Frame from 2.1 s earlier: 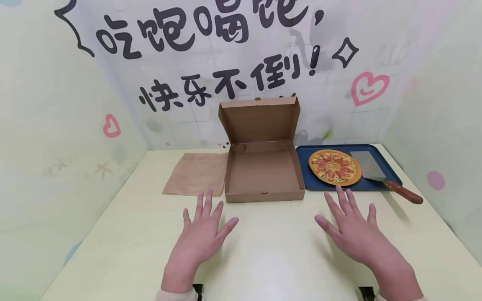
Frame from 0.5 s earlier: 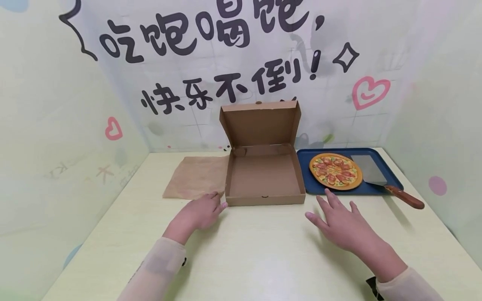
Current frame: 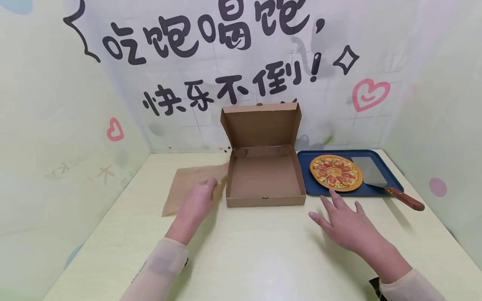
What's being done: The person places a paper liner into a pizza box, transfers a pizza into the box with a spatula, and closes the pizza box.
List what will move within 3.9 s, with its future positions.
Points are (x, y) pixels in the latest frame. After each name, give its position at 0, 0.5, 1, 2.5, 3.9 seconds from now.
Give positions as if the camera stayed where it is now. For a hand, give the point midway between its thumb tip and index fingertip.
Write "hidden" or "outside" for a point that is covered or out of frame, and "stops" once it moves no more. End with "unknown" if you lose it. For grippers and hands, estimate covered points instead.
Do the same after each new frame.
brown paper liner: (192, 186) (200, 183) (216, 179) (263, 177) (264, 174)
left hand: (207, 188) (214, 181) (233, 181) (284, 185) (257, 193)
right hand: (308, 207) (311, 205) (315, 204) (324, 204) (329, 193)

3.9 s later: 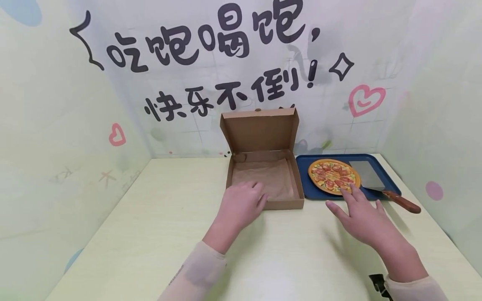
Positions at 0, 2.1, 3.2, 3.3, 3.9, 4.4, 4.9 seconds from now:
metal spatula with wooden handle: (379, 188) hidden hidden (383, 185) (385, 178) (378, 190) (377, 206)
left hand: (255, 196) (223, 208) (223, 211) (223, 210) (223, 204) (226, 194) (228, 192)

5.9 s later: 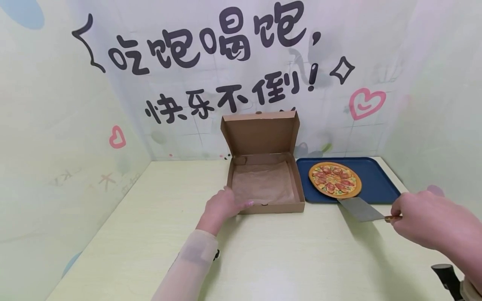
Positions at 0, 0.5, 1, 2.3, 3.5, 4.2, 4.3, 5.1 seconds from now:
round pizza: (334, 181) (334, 181) (334, 181) (329, 172) (330, 174) (330, 174) (330, 174) (335, 185)
metal spatula with wooden handle: (375, 216) (373, 216) hidden (349, 201) (342, 195) (341, 195) (342, 195) (354, 207)

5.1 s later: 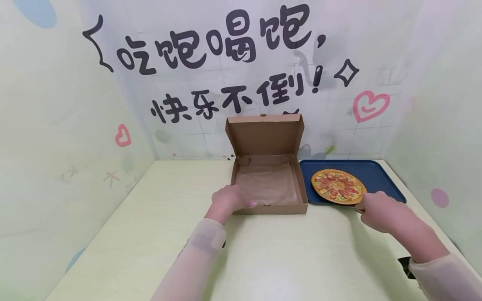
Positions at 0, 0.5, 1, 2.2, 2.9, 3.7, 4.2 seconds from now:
round pizza: (338, 186) (341, 190) (340, 188) (304, 175) (274, 173) (267, 175) (265, 178)
metal spatula with wooden handle: (357, 208) (361, 212) (363, 210) (327, 192) (292, 185) (285, 186) (285, 188)
right hand: (354, 217) (356, 220) (360, 212) (324, 197) (289, 191) (282, 190) (283, 194)

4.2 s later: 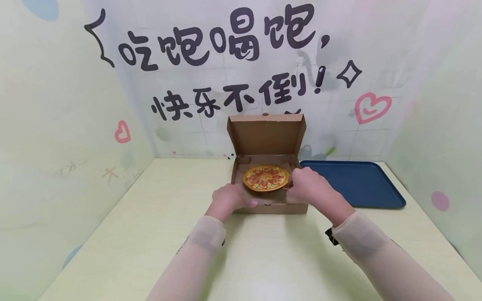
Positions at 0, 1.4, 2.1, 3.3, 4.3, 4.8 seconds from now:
round pizza: (266, 178) (269, 179) (271, 181) (277, 194) stops
metal spatula with wooden handle: (286, 188) (288, 189) (291, 196) (311, 217) (343, 206) (358, 200)
right hand: (285, 194) (290, 183) (297, 187) (318, 232) (347, 219) (362, 209)

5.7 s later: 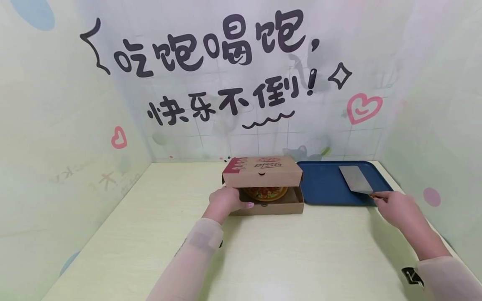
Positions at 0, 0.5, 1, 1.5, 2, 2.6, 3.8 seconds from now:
left hand: (240, 198) (240, 197) (239, 197) (233, 208) (232, 217) (231, 210) (228, 198)
right hand: (367, 195) (368, 197) (369, 200) (325, 193) (292, 189) (291, 188) (288, 194)

